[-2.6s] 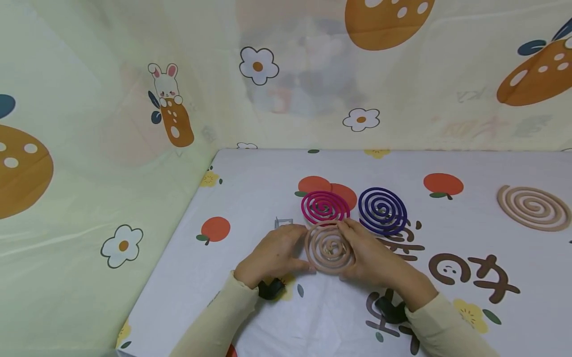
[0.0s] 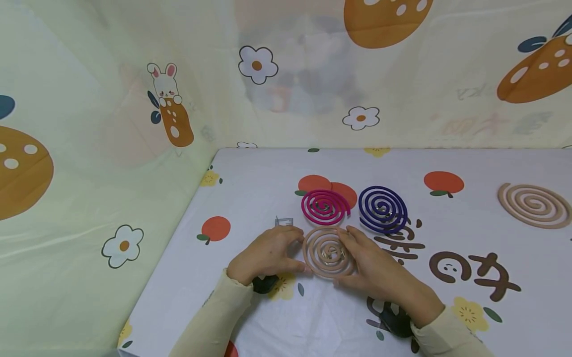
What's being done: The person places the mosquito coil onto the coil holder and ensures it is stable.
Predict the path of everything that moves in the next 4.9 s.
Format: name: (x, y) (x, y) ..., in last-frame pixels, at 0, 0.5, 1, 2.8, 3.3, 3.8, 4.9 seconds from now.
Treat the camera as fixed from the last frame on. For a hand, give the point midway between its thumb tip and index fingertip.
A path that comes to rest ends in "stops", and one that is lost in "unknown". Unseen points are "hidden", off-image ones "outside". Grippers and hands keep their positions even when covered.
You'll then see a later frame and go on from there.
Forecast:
beige mosquito coil: (534, 205) (534, 205) (534, 205) hidden hidden (516, 210) (470, 252)
small silver metal coil holder: (284, 222) (284, 222) (284, 222) (287, 227) (285, 227) (285, 237) (291, 269)
left hand: (314, 254) (313, 245) (296, 214) (295, 231) (294, 231) (293, 242) (296, 267)
right hand: (342, 252) (346, 253) (376, 253) unknown

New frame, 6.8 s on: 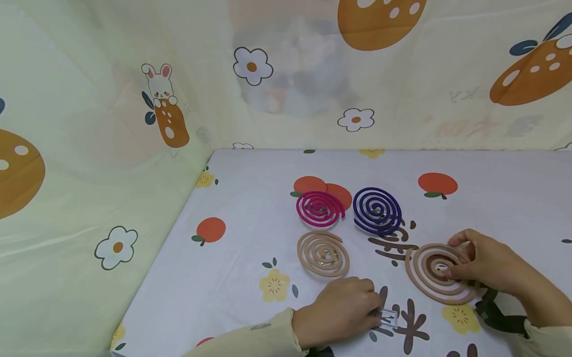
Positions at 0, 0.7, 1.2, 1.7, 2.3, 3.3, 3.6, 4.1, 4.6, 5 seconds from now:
beige mosquito coil: (442, 273) (430, 273) (427, 272) (424, 271) (411, 276) (406, 275) (407, 274) (402, 276) stops
small silver metal coil holder: (387, 318) (393, 298) (391, 296) (394, 294) (396, 292) (396, 292) (396, 290) (397, 283) (399, 276) (399, 275)
left hand: (383, 312) (392, 295) (383, 308) (392, 315) (399, 312) stops
right hand: (449, 254) (441, 253) (437, 249) (436, 247) (422, 253) (417, 252) (417, 252) (413, 254) (411, 254) (407, 255)

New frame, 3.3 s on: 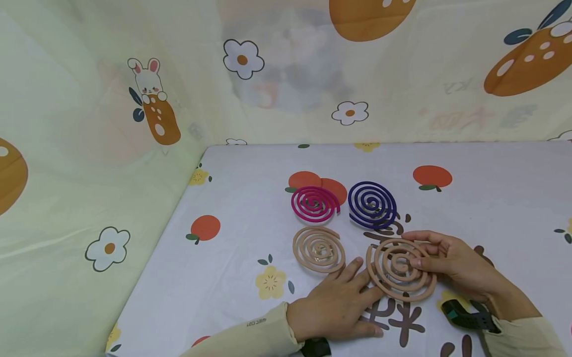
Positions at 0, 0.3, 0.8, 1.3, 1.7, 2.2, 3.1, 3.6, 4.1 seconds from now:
beige mosquito coil: (401, 269) (402, 268) (398, 270) (397, 271) (395, 271) (395, 270) stops
small silver metal coil holder: (391, 285) (392, 284) (393, 277) (394, 270) (394, 269) hidden hidden (393, 267) hidden
right hand: (412, 246) (412, 245) (409, 248) (406, 248) stops

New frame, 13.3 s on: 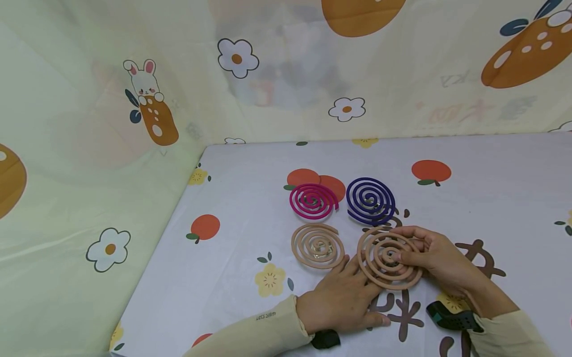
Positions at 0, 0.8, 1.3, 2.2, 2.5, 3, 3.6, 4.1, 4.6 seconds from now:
right hand: (397, 241) (399, 242) (398, 242) (397, 242) (398, 242) (400, 243) (401, 245) (404, 250) (406, 262)

